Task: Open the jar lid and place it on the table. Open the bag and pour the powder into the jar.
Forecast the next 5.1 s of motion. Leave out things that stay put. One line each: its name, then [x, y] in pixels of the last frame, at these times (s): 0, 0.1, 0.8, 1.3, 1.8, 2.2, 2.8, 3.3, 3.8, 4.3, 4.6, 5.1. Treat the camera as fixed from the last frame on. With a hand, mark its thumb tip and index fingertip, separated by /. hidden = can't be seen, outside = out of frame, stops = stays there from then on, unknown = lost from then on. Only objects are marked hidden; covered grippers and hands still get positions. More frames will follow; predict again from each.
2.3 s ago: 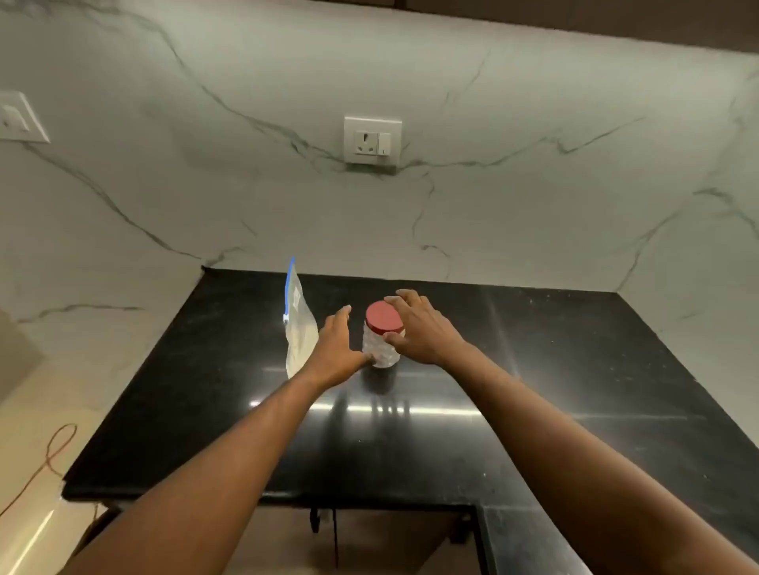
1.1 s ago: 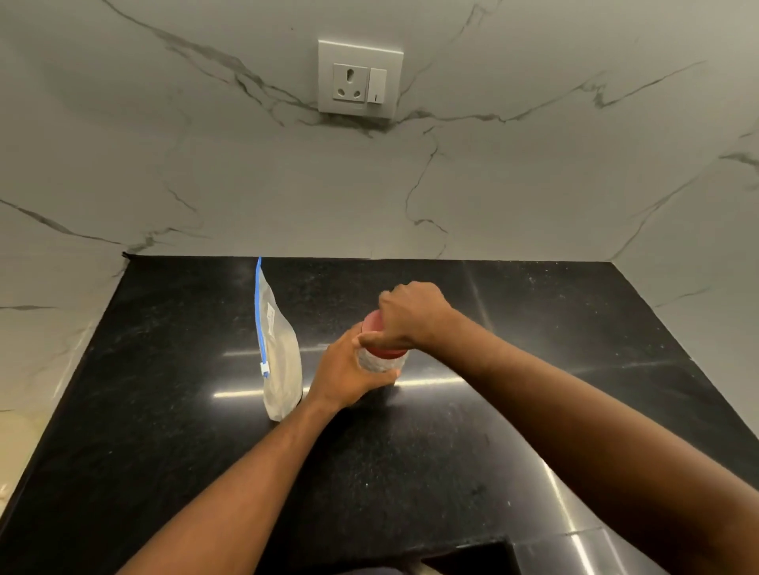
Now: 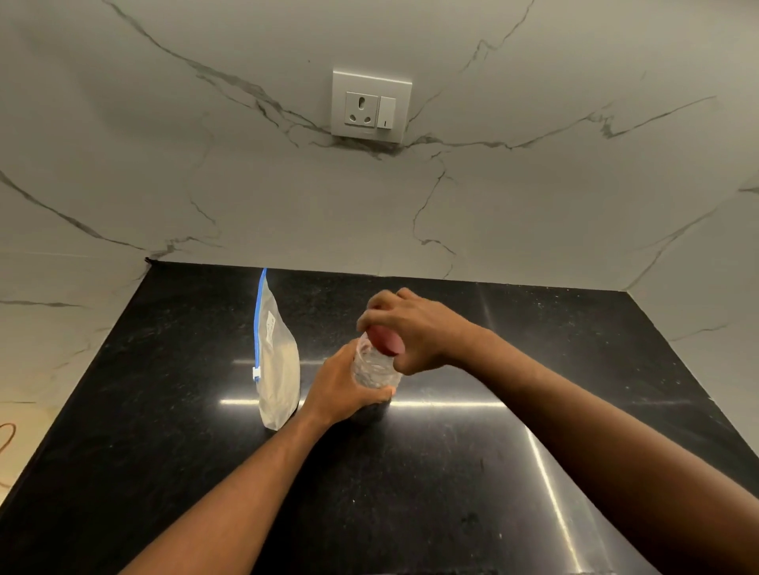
red jar lid: [384, 339] [403, 315] [442, 368] stops
clear plastic bag with blue zipper: [275, 358] [275, 358] [275, 358] [275, 358] [274, 379] [274, 378] [272, 368] [269, 362] [272, 365] [273, 366] [275, 363] [272, 370]
left hand: [397, 392]/[379, 345] [396, 393]/[377, 344] [404, 401]/[350, 341] [286, 376]/[273, 374] [257, 385]/[246, 379] [250, 384]/[244, 393] [240, 386]/[239, 388] [237, 376]/[227, 369] [247, 331]/[256, 327] [252, 338]/[262, 335] [221, 330]/[223, 321] [290, 299]/[274, 327]
right hand: [392, 362]/[356, 324] [394, 344]/[383, 298] [432, 380]/[438, 378] [297, 354]/[285, 342] [252, 370]/[220, 371] [270, 367]/[226, 366] [277, 308]/[239, 300] [280, 268]/[270, 257] [260, 323]/[255, 331] [266, 331]/[261, 341] [298, 317]/[303, 334] [281, 328]/[280, 341]

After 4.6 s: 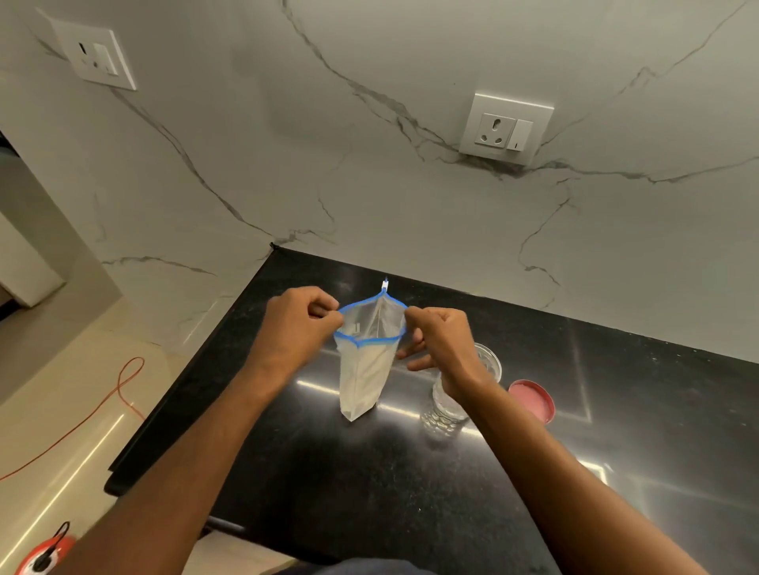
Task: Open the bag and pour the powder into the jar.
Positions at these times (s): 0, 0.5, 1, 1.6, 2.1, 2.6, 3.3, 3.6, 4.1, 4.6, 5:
clear plastic bag with blue zipper: [368, 356] [366, 362] [385, 314] [530, 298] [598, 340] [580, 345] [609, 355] [610, 354] [583, 341] [553, 340] [547, 347]
left hand: [335, 315]/[338, 307] [399, 299]/[380, 322] [406, 257]/[392, 277] [601, 226]/[577, 254] [592, 289]/[597, 302] [536, 304]/[545, 313] [588, 310]/[596, 321] [579, 304]/[593, 315] [519, 297]/[532, 301] [482, 302]/[488, 307] [472, 305]/[483, 310]
right hand: [403, 317]/[405, 334] [387, 324]/[384, 336] [446, 310]/[440, 303] [577, 319]/[564, 331] [706, 360]/[688, 358] [658, 360]/[669, 352] [682, 368]/[675, 368] [689, 372]/[688, 373] [675, 332]/[673, 341] [633, 314]/[636, 317] [624, 314]/[624, 317]

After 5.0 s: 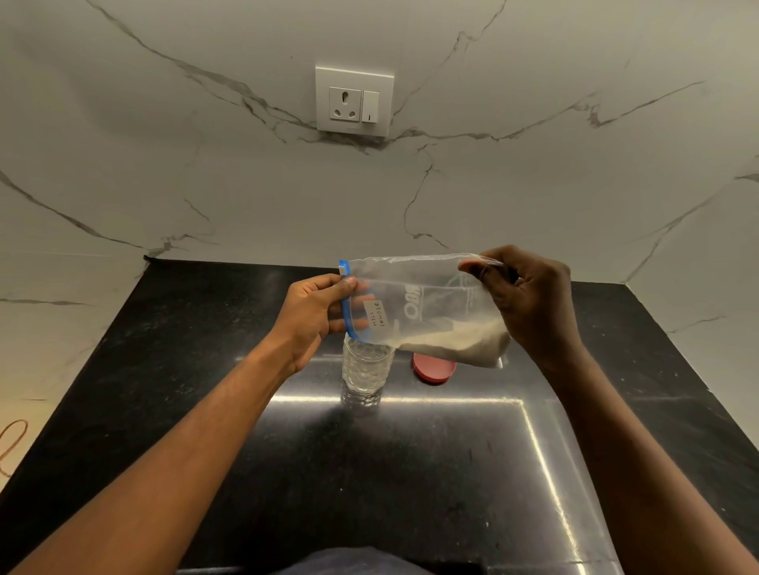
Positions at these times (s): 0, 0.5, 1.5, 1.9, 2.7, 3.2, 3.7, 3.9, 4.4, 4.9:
clear plastic bag with blue zipper: [425, 306] [415, 310] [421, 316] [413, 315] [393, 291] [381, 286] [379, 285] [383, 280] stops
left hand: [350, 281]/[361, 283] [339, 288]/[352, 294] [429, 289]/[433, 284] [429, 288]/[431, 282] [330, 298]/[338, 300] [323, 295]/[332, 295] [323, 293]/[332, 292] stops
right hand: [469, 262]/[473, 264] [446, 265]/[448, 262] [463, 286]/[469, 266] [461, 316]/[455, 307] [451, 271]/[449, 292] [429, 258]/[426, 273] [429, 259]/[429, 274] [431, 256]/[430, 269] [426, 249]/[430, 260] [427, 247]/[433, 260]

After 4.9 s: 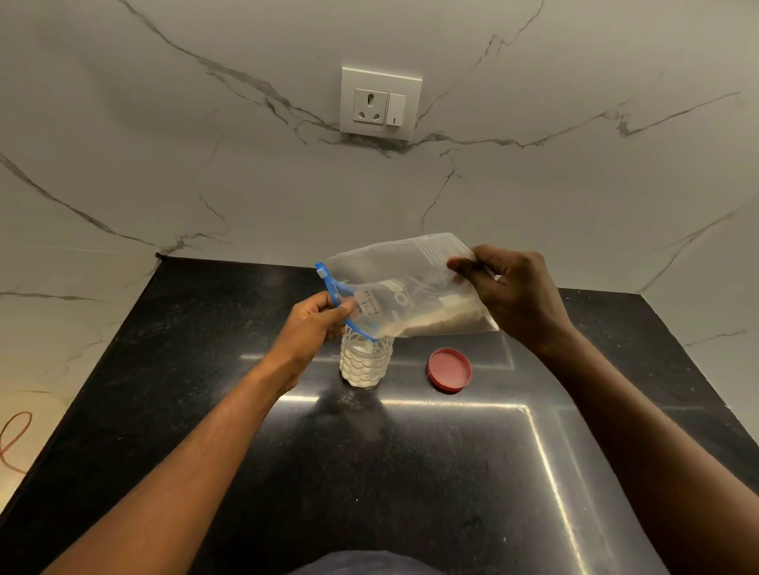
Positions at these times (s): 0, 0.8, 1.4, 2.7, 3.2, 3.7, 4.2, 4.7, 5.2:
clear plastic bag with blue zipper: [406, 288] [405, 287] [404, 281] [397, 289] [399, 288] [398, 289] [389, 280] [384, 284] [384, 291]
left hand: [347, 300]/[357, 296] [348, 302]/[357, 300] [348, 305]/[357, 303] [341, 301]/[296, 271] [394, 252]/[386, 263] [394, 252]/[388, 263] [332, 312]/[319, 303] [343, 328]/[335, 306] [344, 330]/[336, 312]
right hand: [457, 258]/[461, 271] [454, 253]/[460, 268] [447, 244]/[459, 264] [431, 253]/[444, 268] [432, 292]/[438, 259] [443, 298]/[453, 279] [437, 301]/[455, 271] [436, 299]/[442, 290] [418, 316]/[427, 287]

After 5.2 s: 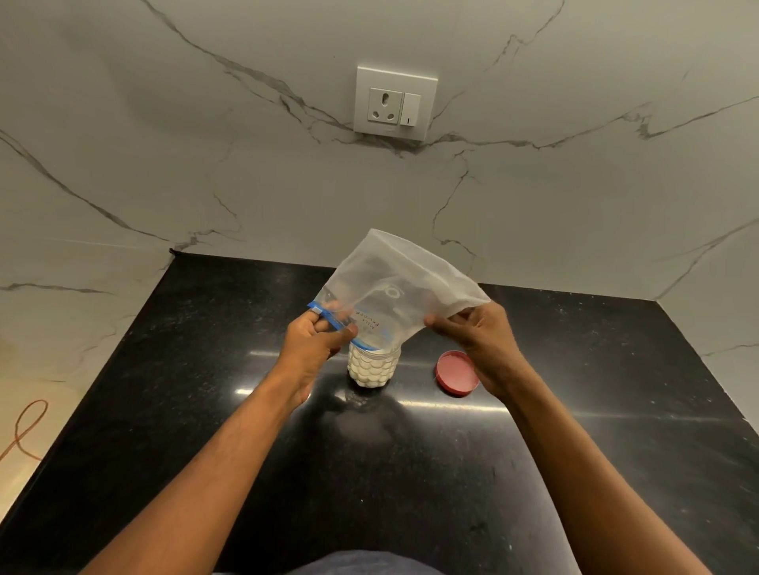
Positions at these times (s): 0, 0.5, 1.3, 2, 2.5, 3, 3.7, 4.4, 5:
clear plastic bag with blue zipper: [394, 292] [388, 286] [383, 284] [392, 291] [392, 292] [399, 279] [411, 297] [411, 306] [428, 288]
left hand: [353, 330]/[345, 312] [351, 333]/[343, 312] [352, 333]/[345, 313] [354, 334]/[347, 311] [358, 332]/[350, 307] [358, 333]/[350, 306] [361, 325]/[353, 301] [365, 319]/[362, 302] [378, 297]/[374, 280]
right hand: [428, 319]/[438, 289] [411, 321]/[416, 300] [397, 333]/[405, 305] [415, 314]/[419, 301] [410, 314]/[431, 286] [457, 264]/[466, 281] [423, 252]/[444, 261] [395, 276]/[396, 278] [430, 256]/[410, 251]

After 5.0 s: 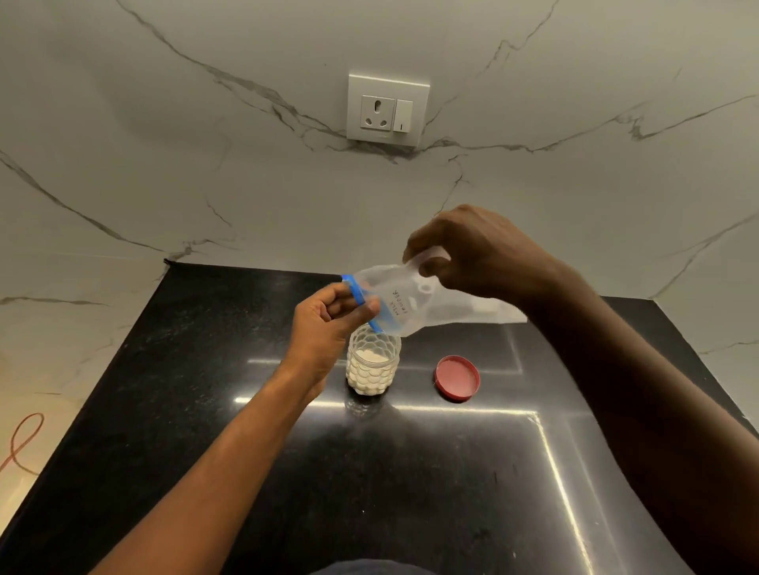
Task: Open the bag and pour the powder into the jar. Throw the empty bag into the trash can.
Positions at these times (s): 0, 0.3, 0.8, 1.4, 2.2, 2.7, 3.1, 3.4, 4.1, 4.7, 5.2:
clear plastic bag with blue zipper: [425, 296] [443, 297] [401, 350] [395, 343] [381, 325] [385, 338] [376, 343] [377, 332] [349, 345] [198, 419] outside
left hand: [375, 306]/[370, 288] [396, 267]/[391, 250] [433, 286]/[425, 265] [369, 283]/[369, 288] [343, 296]/[351, 286] [321, 341]/[342, 319] [352, 357]/[345, 316] [354, 329]/[354, 310] [358, 374]/[347, 337] [210, 422]/[190, 406] outside
right hand: [426, 264]/[406, 260] [463, 274]/[465, 267] [463, 280]/[460, 269] [456, 264]/[444, 272] [407, 326]/[405, 304] [416, 344]/[400, 321] [412, 349]/[392, 339] [393, 379]/[383, 328] [350, 359]/[357, 340] [193, 438]/[228, 357] outside

